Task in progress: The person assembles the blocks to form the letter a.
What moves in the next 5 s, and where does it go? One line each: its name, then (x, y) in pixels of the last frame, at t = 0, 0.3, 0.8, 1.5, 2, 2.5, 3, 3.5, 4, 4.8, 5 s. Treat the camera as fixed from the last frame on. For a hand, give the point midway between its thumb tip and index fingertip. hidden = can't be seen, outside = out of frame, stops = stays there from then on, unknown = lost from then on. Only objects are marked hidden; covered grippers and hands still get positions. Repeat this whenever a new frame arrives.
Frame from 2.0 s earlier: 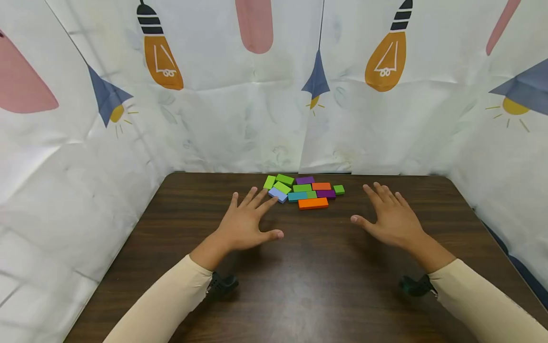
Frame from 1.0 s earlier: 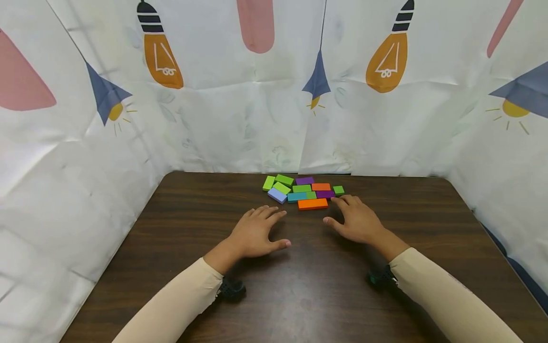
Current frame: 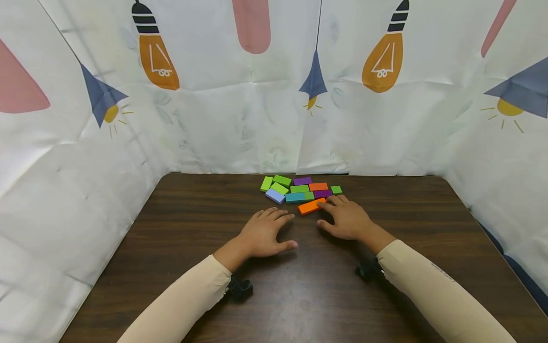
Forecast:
small green square block: (337, 190) (337, 190) (337, 190) (337, 190) (335, 188) (338, 191) (346, 197) (348, 204) (337, 218) (326, 225) (325, 225)
left hand: (288, 231) (291, 232) (299, 233) (312, 233) unknown
right hand: (310, 215) (312, 219) (311, 218) (313, 216) (329, 201) (336, 196) (342, 199) (344, 208) (334, 223) (322, 232) (321, 232)

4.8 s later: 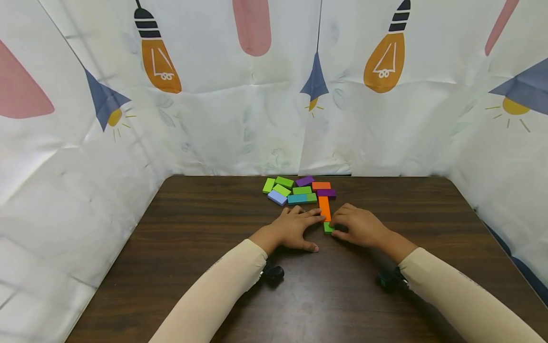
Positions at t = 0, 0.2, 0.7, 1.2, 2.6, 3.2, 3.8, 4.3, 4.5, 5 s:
teal block: (297, 199) (297, 199) (297, 199) (297, 199) (299, 199) (300, 210) (306, 206) (307, 204) stops
left hand: (316, 235) (316, 235) (316, 235) (317, 234) (288, 206) (286, 211) (293, 208) (295, 206) (295, 204) (297, 202)
right hand: (325, 234) (324, 234) (322, 233) (317, 219) stops

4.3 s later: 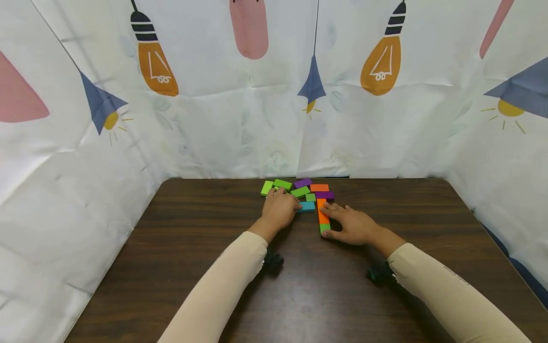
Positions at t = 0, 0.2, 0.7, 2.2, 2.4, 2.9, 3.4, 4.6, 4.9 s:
left hand: (293, 208) (293, 207) (295, 204) (284, 194) (278, 196) (270, 201) (269, 203) (279, 198) (280, 198)

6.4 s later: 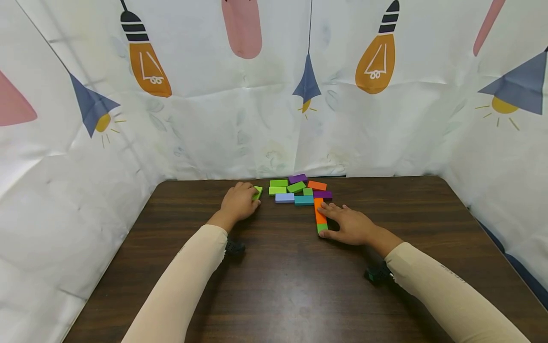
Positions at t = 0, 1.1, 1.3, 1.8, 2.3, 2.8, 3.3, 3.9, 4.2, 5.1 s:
lime green block: (257, 193) (257, 205) (262, 209) (279, 218) (289, 223) (295, 227) (301, 229) (306, 230) stops
left hand: (250, 198) (249, 208) (255, 212) (272, 221) (282, 227) (288, 230) (295, 234) (300, 235) (302, 235) (295, 220)

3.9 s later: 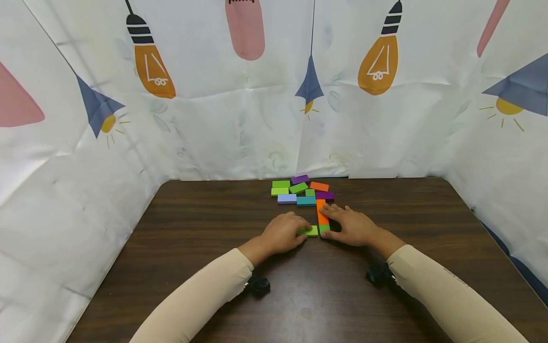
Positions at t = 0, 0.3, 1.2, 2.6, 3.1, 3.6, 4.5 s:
lime green block: (280, 191) (280, 191) (280, 191) (274, 192) (261, 195) (256, 202) (274, 218)
left hand: (302, 235) (304, 236) (297, 221) (259, 198) (249, 199) (245, 205) (265, 222)

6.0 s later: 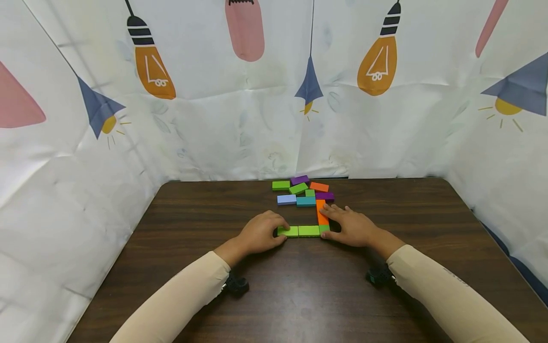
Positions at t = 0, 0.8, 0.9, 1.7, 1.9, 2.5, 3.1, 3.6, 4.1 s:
left hand: (280, 236) (279, 220) (277, 214) (269, 198) (270, 195) (270, 194) (270, 195) (285, 217) (277, 231)

